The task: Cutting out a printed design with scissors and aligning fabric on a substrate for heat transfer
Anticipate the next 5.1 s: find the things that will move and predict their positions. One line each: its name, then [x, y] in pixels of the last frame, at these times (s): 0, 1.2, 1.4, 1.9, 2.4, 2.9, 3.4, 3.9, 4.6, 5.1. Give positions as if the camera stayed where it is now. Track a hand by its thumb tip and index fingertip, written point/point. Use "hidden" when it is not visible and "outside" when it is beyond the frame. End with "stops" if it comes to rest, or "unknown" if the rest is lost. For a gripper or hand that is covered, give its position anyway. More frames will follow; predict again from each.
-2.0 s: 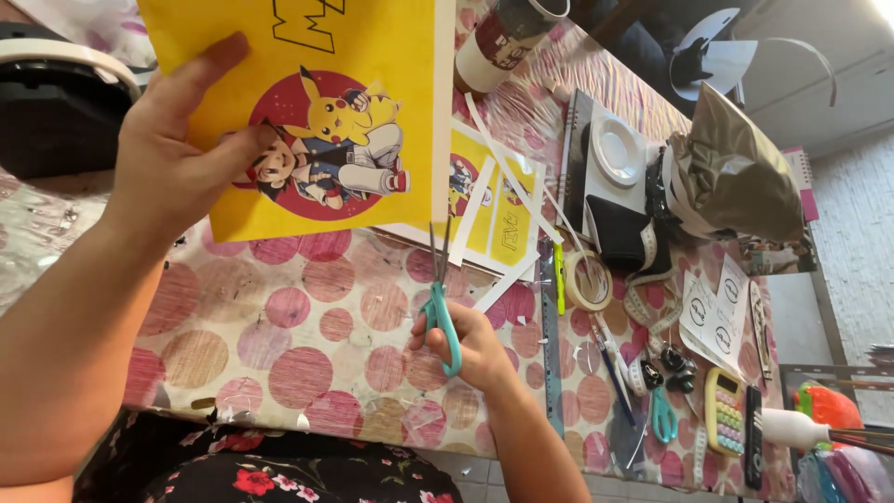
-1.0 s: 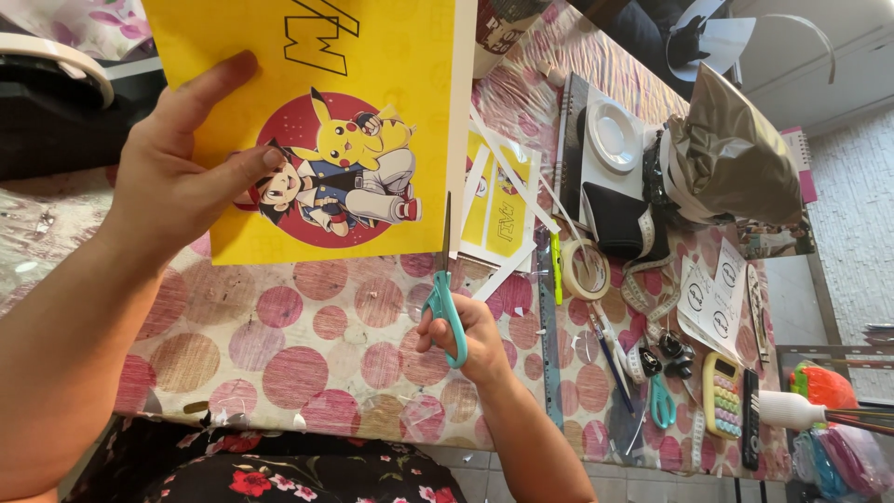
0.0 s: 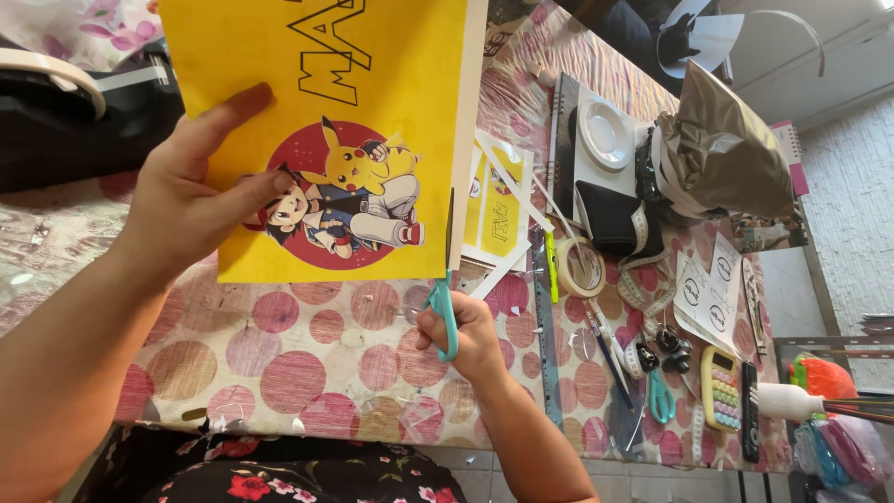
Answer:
yellow Pokémon printed sheet: [332, 126] [374, 153] [374, 152] [385, 192] [392, 224] [410, 227] [416, 234] [417, 244] [421, 242] [319, 198]
teal-handled scissors: [446, 286] [463, 282] [464, 281] [473, 282] [480, 278] [489, 272] [496, 272] [500, 274] [517, 246] [602, 338]
left hand: [280, 184]/[262, 100] [316, 222]/[315, 142] [317, 223]/[316, 143] [332, 236]/[339, 164] [342, 249]/[355, 196] [351, 257]/[366, 188] [355, 265]/[376, 200] [360, 272]/[382, 210] [364, 283]/[388, 213] [287, 217]/[301, 155]
right hand: [419, 315]/[423, 327] [433, 310]/[425, 299] [429, 309]/[425, 295] [437, 303]/[435, 284] [452, 295]/[446, 282] [465, 288]/[457, 278] [473, 279]/[465, 269] [482, 275]/[474, 260] [493, 263]/[489, 270] [599, 360]/[613, 366]

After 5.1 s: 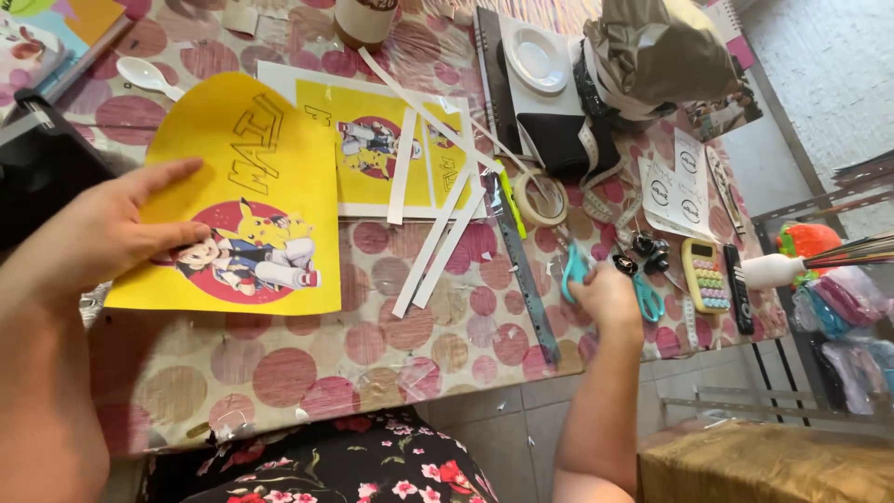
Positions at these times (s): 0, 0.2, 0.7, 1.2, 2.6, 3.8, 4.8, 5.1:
yellow Pokémon printed sheet: [235, 203] [250, 213] [252, 214] [255, 214] [256, 213] [284, 208] [337, 263] [377, 191]
bunch of white paper strips: [436, 196] [436, 196] [435, 189] [407, 147] [494, 122] [676, 169] [605, 202] [605, 202]
left hand: [205, 231]/[203, 165] [213, 244]/[205, 167] [220, 246]/[210, 171] [223, 245]/[215, 175] [220, 244]/[213, 171] [253, 224]/[253, 159] [270, 242]/[302, 203] outside
right hand: [570, 285]/[585, 287] [570, 281]/[579, 267] [444, 212]/[437, 211] [421, 179]/[393, 158] [534, 137]/[526, 120] [683, 170]/[681, 178] [410, 195]/[390, 155] [431, 161]/[439, 119]

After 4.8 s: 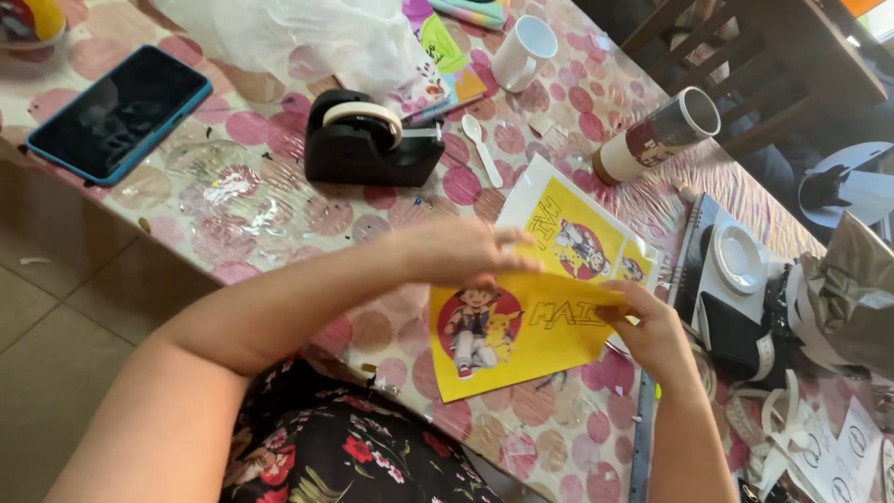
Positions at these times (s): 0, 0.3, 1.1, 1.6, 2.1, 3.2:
yellow Pokémon printed sheet: [524, 328] [563, 292] [564, 243] stops
white plastic bag: [314, 39] [332, 26] outside [187, 11] [203, 5] outside
left hand: [495, 286]/[536, 275] [322, 32]/outside [100, 41]/outside [152, 63]/[140, 58] [154, 43]/[156, 45] [173, 54]/[185, 60]
right hand: [595, 312]/[598, 275] [622, 296]/[643, 269] [220, 54]/[237, 12] [249, 41]/[274, 23] [286, 21]/[296, 17] outside

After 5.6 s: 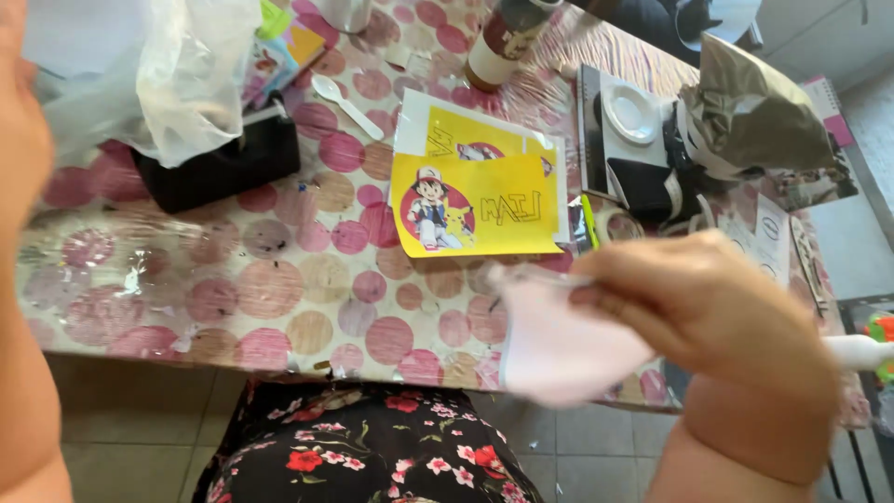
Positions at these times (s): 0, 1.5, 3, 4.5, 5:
yellow Pokémon printed sheet: [475, 207] [498, 210] [733, 266] [452, 280] [447, 272]
white fabric pouch: [566, 342] [453, 310] [440, 303] [441, 279] [441, 279]
right hand: [587, 295]/[572, 284] [505, 259]/[506, 254] [720, 333]/[726, 364] [527, 303]/[531, 280] [520, 292]/[518, 272]

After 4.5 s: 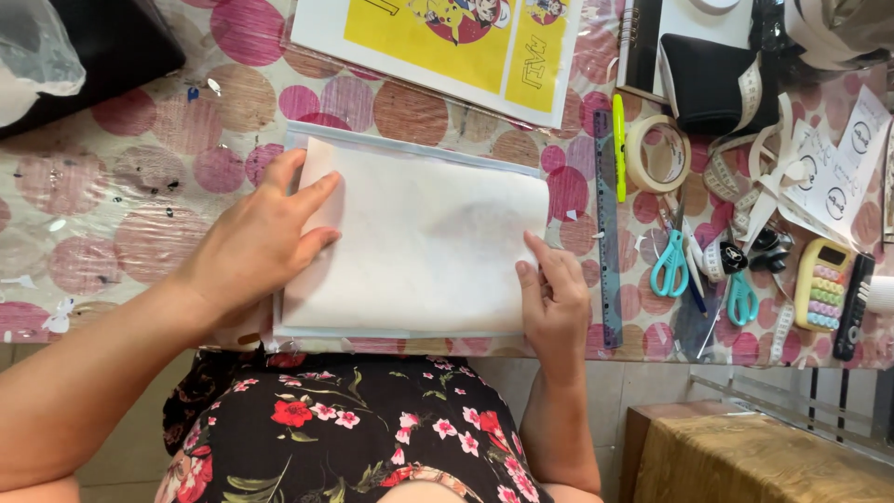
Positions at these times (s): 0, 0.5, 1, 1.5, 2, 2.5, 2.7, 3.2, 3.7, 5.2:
yellow Pokémon printed sheet: [416, 240] [410, 230] [412, 223] stops
left hand: [333, 236]/[339, 178] [327, 228]/[325, 165] [392, 269]/[404, 212] [386, 276]/[394, 208] [390, 277]/[398, 207] [394, 274]/[403, 204] [395, 271]/[403, 200] [392, 270]/[400, 200] [391, 272]/[399, 199] [380, 284]/[395, 212]
right hand: [519, 264]/[526, 234] [512, 248]/[513, 219] [512, 248]/[514, 219] [513, 250]/[516, 221] [509, 246]/[518, 218] [523, 214]/[528, 188] [525, 210]/[530, 184] [522, 211]/[529, 186] [521, 213]/[527, 187] [514, 222]/[529, 194]

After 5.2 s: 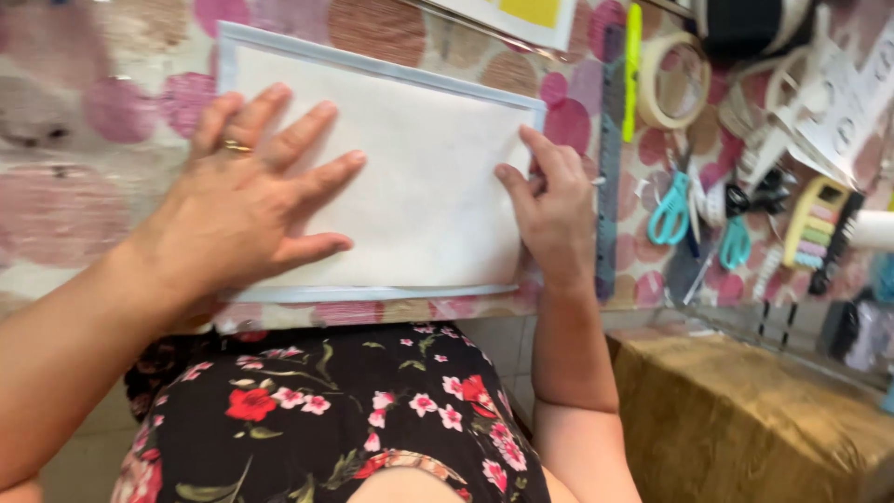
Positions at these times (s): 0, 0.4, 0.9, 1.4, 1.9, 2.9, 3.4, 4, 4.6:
left hand: [345, 248]/[357, 158] [354, 256]/[396, 205] [355, 252]/[398, 202] [356, 250]/[400, 201] [363, 256]/[398, 200] [333, 252]/[380, 167] [284, 243]/[329, 141] [275, 225]/[293, 115] [283, 168]/[274, 51]
right hand: [503, 166]/[522, 131] [508, 167]/[536, 134] [506, 193]/[530, 164] [510, 192]/[525, 167] [502, 209]/[517, 173] [506, 284]/[505, 162] [509, 279]/[510, 162] stops

